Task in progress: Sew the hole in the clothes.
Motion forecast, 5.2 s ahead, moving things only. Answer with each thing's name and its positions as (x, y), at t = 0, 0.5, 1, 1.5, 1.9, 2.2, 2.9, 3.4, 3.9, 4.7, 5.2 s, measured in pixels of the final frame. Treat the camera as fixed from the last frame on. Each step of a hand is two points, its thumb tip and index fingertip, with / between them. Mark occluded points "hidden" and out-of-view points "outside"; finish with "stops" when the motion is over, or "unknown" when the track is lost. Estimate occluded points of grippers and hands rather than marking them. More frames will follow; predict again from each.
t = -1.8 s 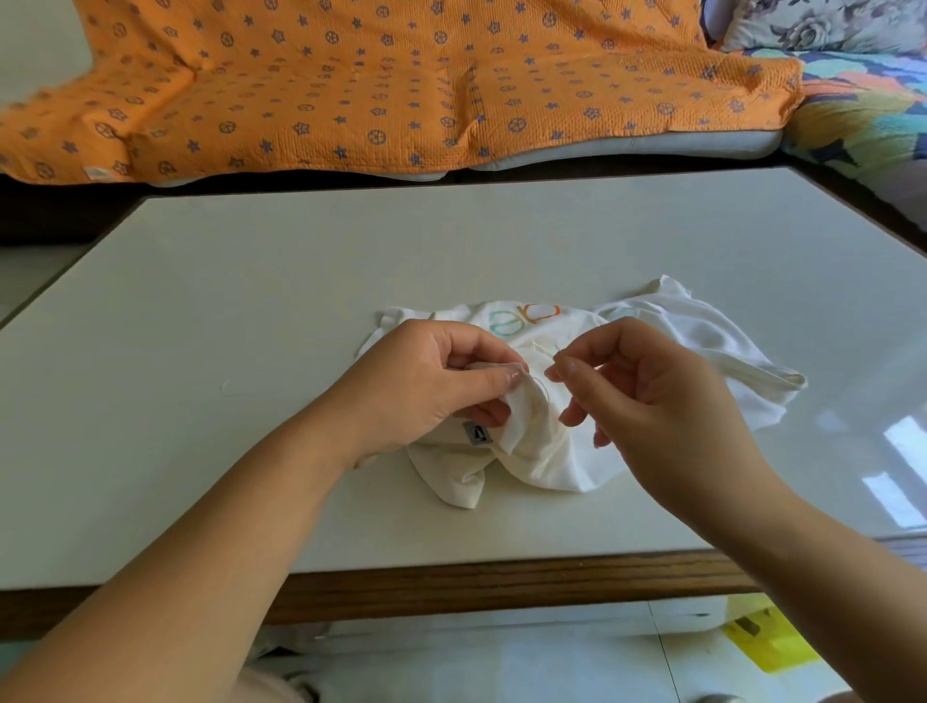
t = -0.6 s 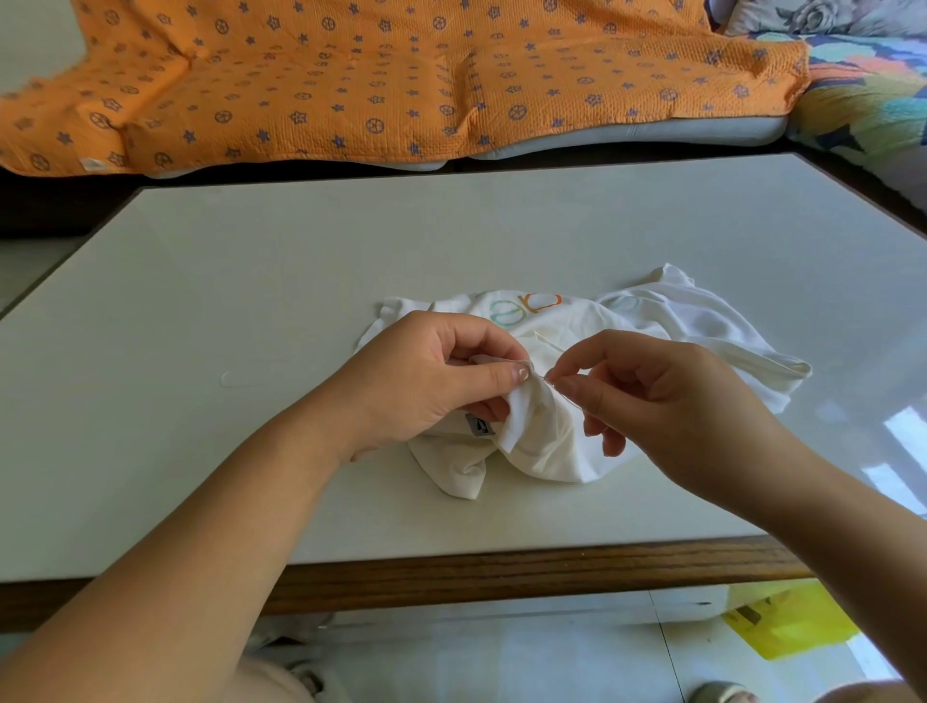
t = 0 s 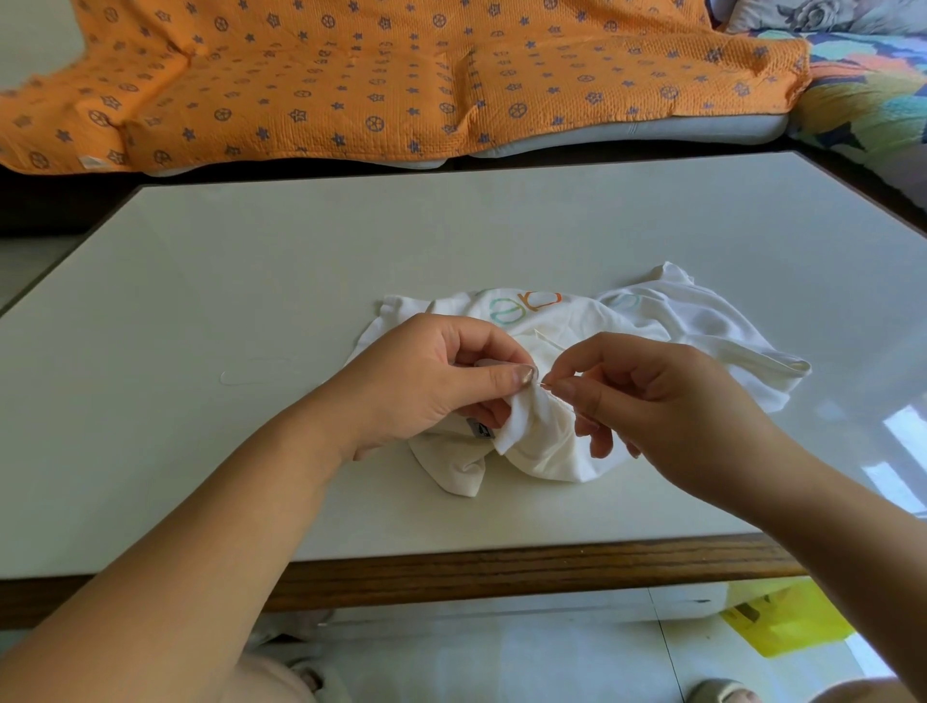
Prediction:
white T-shirt with colorful letters: (555, 403) (554, 403) (555, 397) (558, 392) (564, 387) (563, 387) (567, 354) (571, 390) (573, 381) (574, 375) (576, 374)
sewing needle with white thread: (539, 381) (541, 374) (542, 368) (545, 363) (555, 355) (555, 353) (562, 353) (567, 353) (614, 318) (671, 276) (681, 255)
left hand: (522, 381)/(531, 384) (530, 379)/(537, 381) (525, 369)/(535, 378) (521, 366)/(531, 372) (525, 379)/(535, 361) (533, 375)/(537, 371) (537, 374)/(564, 368) (553, 377)/(571, 376) (545, 377)/(559, 376) (484, 324)/(490, 335) (503, 338)/(514, 343)
right hand: (555, 381)/(553, 393) (560, 384)/(551, 393) (566, 386)/(545, 386) (570, 382)/(549, 382) (577, 379)/(555, 373) (576, 378)/(554, 372) (544, 363)/(543, 350) (578, 327)/(564, 349) (653, 284)/(675, 268) (698, 299)/(683, 301) (700, 271)/(685, 274)

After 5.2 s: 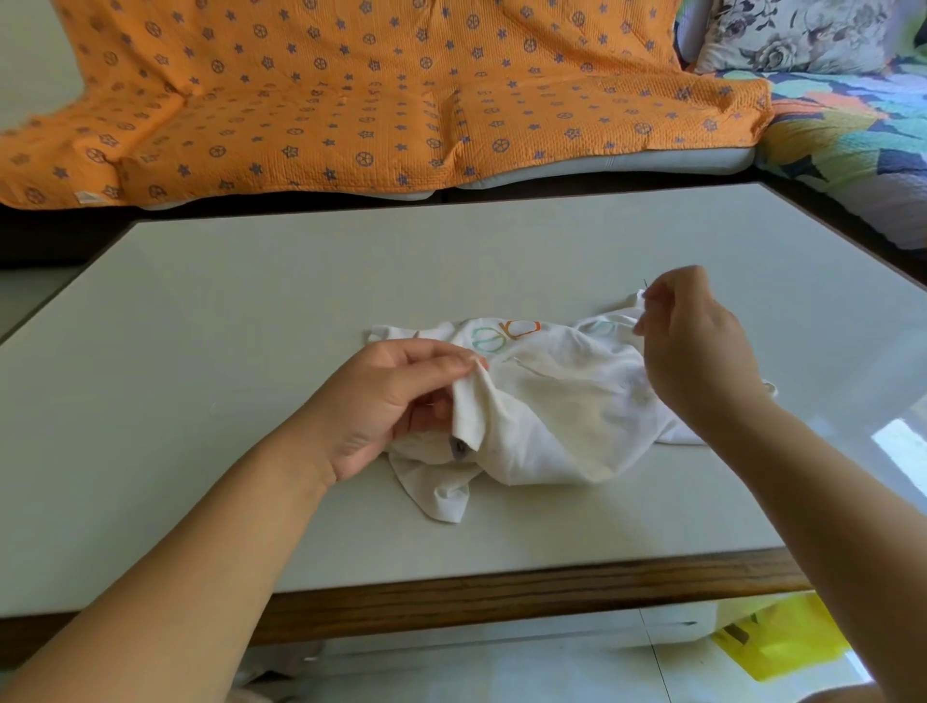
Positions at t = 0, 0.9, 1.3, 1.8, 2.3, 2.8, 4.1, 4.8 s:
white T-shirt with colorful letters: (547, 400) (524, 411) (534, 412) (536, 412) (536, 414) (535, 415) (533, 417) (530, 421)
sewing needle with white thread: (646, 286) (517, 367) (521, 377) (518, 384) (515, 392) stops
left hand: (478, 368)/(490, 372) (481, 384)/(489, 391) (486, 395)/(500, 394) (488, 398)/(503, 398) (488, 397)/(499, 402) stops
right hand: (663, 300)/(651, 302) (527, 383)/(524, 385) (543, 383)/(528, 385) (547, 385)/(524, 386) (546, 389)/(524, 393) (544, 390)/(521, 394) (541, 387)/(527, 393) (537, 395)/(524, 402)

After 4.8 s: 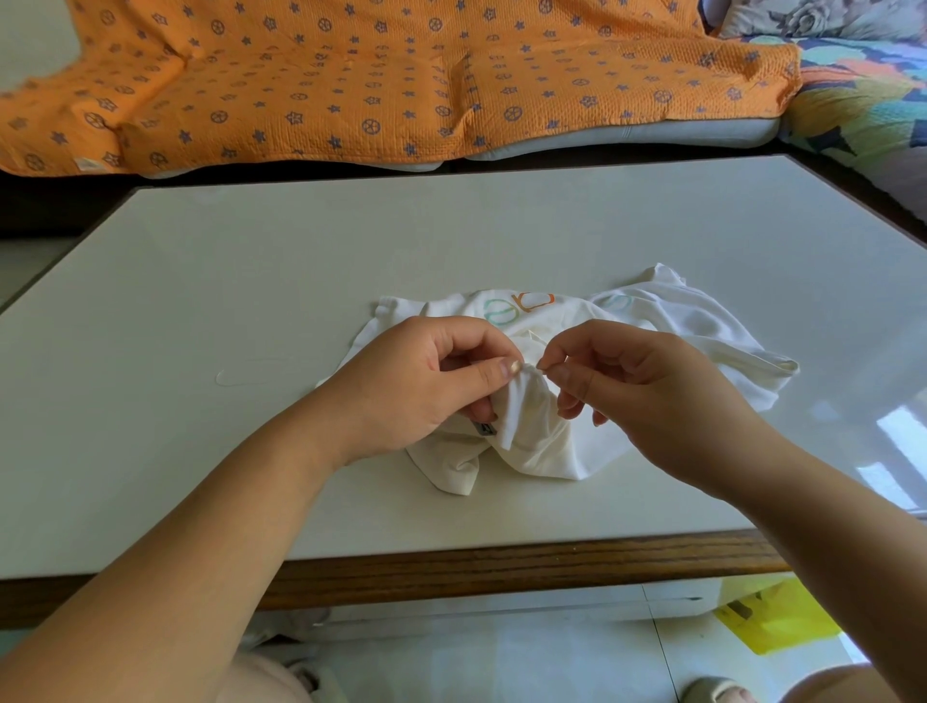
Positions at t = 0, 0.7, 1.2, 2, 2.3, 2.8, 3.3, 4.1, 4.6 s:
white T-shirt with colorful letters: (547, 394) (543, 393) (544, 391) (545, 393) (536, 397) (558, 392) (551, 380) (562, 371) (559, 366)
sewing needle with white thread: (533, 365) (534, 365) (539, 360) (539, 361) (545, 352) (555, 333) hidden hidden hidden
left hand: (504, 367)/(515, 378) (513, 377)/(518, 391) (520, 379)/(527, 379) (513, 375)/(523, 383) (519, 378)/(532, 385) (529, 374)/(537, 377) (507, 363)/(513, 368) (473, 338)/(473, 340) (474, 330)/(478, 327)
right hand: (555, 367)/(542, 374) (550, 377)/(538, 386) (556, 373)/(540, 378) (558, 378)/(539, 384) (546, 378)/(527, 362) (567, 323)/(560, 336) (620, 271)/(629, 260) (672, 289)/(657, 290) (644, 270)/(633, 275)

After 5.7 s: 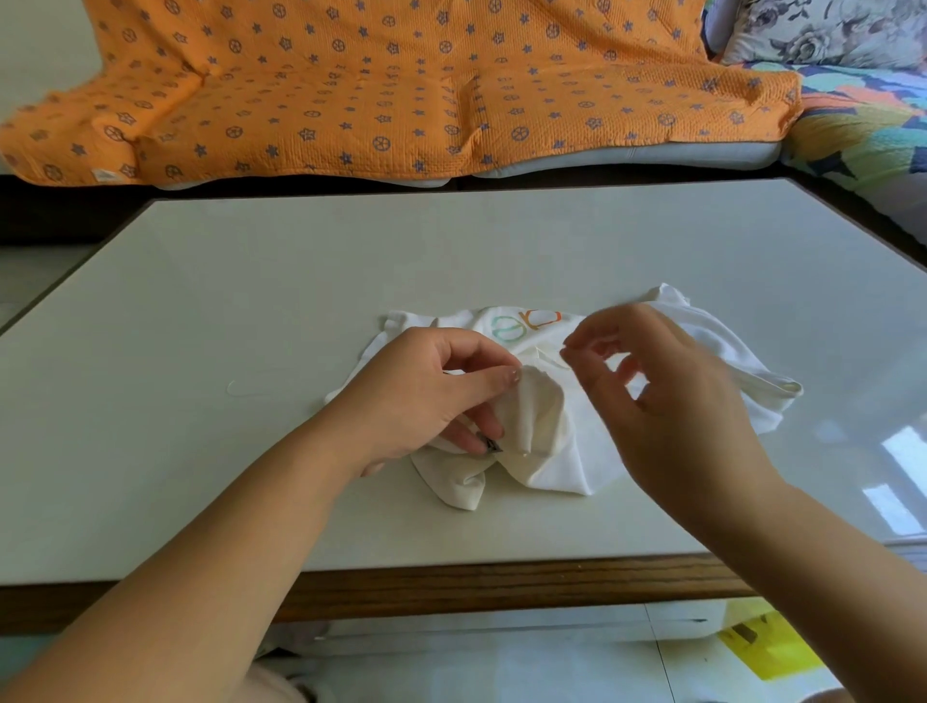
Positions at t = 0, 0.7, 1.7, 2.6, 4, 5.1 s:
white T-shirt with colorful letters: (562, 397) (536, 412) (560, 367) (570, 397) stops
sewing needle with white thread: (559, 349) (523, 377) hidden (680, 266) hidden (599, 346)
left hand: (510, 376)/(519, 379) (503, 370)/(511, 368) (530, 395)/(553, 389) (524, 402)/(534, 405) (517, 378)/(527, 381) (505, 362)/(500, 379)
right hand: (573, 352)/(570, 352) (538, 383)/(532, 390) (542, 371)/(548, 367) (679, 277)/(673, 283) (528, 384)/(533, 386) (603, 367)/(610, 373)

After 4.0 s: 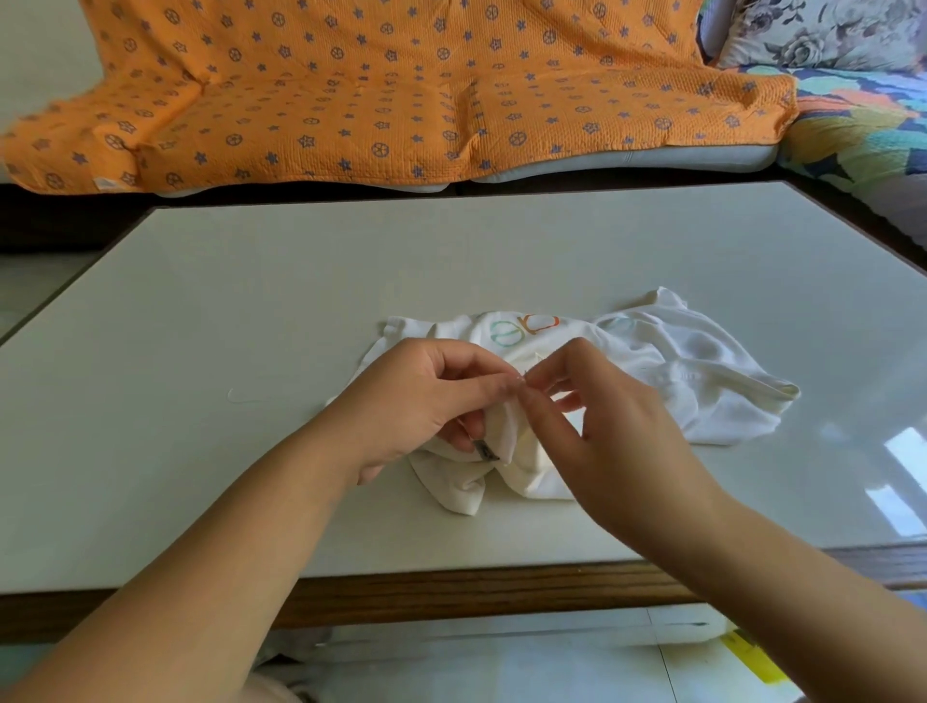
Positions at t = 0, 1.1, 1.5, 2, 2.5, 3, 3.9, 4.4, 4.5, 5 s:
sewing needle with white thread: hidden (595, 352) (580, 367) (577, 369) (588, 365) (585, 367) (584, 369) (583, 368) (600, 344) (559, 378)
left hand: (515, 384)/(524, 386) (502, 367)/(497, 385) (500, 380)/(500, 405) (543, 392)/(550, 386) (525, 412)/(542, 373) (516, 402)/(524, 392) (528, 394)/(534, 396) (547, 396)/(556, 391) stops
right hand: (525, 389)/(530, 391) (600, 372)/(606, 379) (585, 385)/(594, 392) (585, 388)/(594, 393) (595, 384)/(604, 389) (594, 386)/(602, 392) (590, 389)/(601, 396) (589, 384)/(596, 390) (602, 365)/(606, 368) (573, 391)/(576, 403)

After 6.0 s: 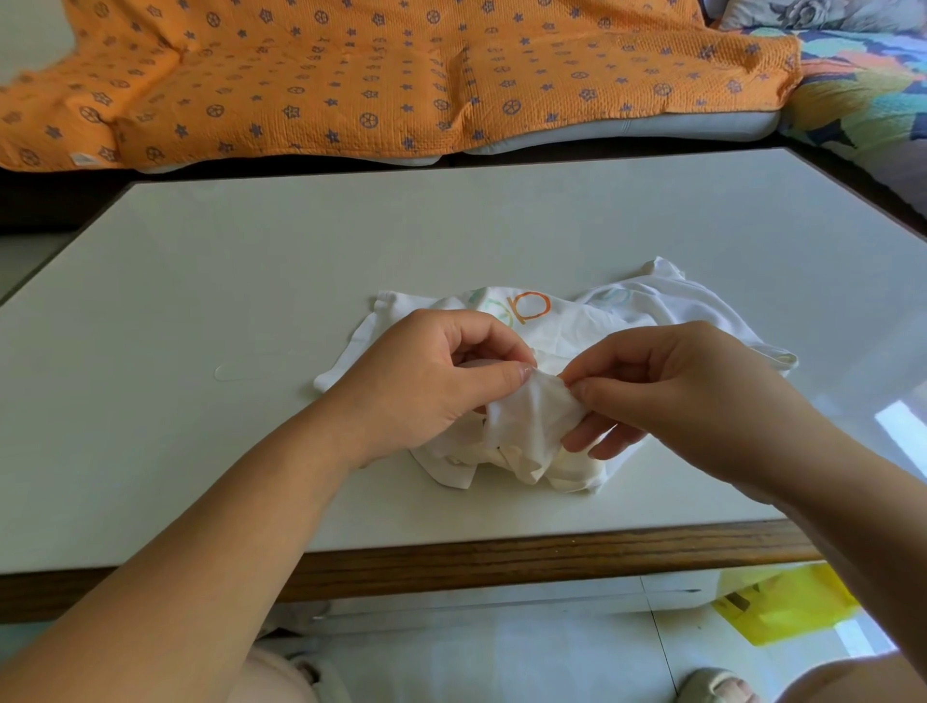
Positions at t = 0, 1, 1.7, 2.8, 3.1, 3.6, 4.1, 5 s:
sewing needle with white thread: (559, 378) (557, 377) (556, 361) (695, 233) (656, 260) (603, 295) (531, 343) hidden
left hand: (524, 372)/(533, 369) (531, 384)/(540, 383) (549, 377)/(543, 373) (532, 369)/(537, 367) (518, 364)/(525, 363) (490, 335)/(498, 332) (523, 348)/(527, 344) (513, 361)/(520, 359)
right hand: (584, 390)/(564, 394) (573, 387)/(560, 393) (565, 374)/(556, 381) (671, 249)/(663, 254) (662, 270)/(658, 275) (679, 300)/(670, 310) (546, 344)/(550, 356) (579, 335)/(580, 345)

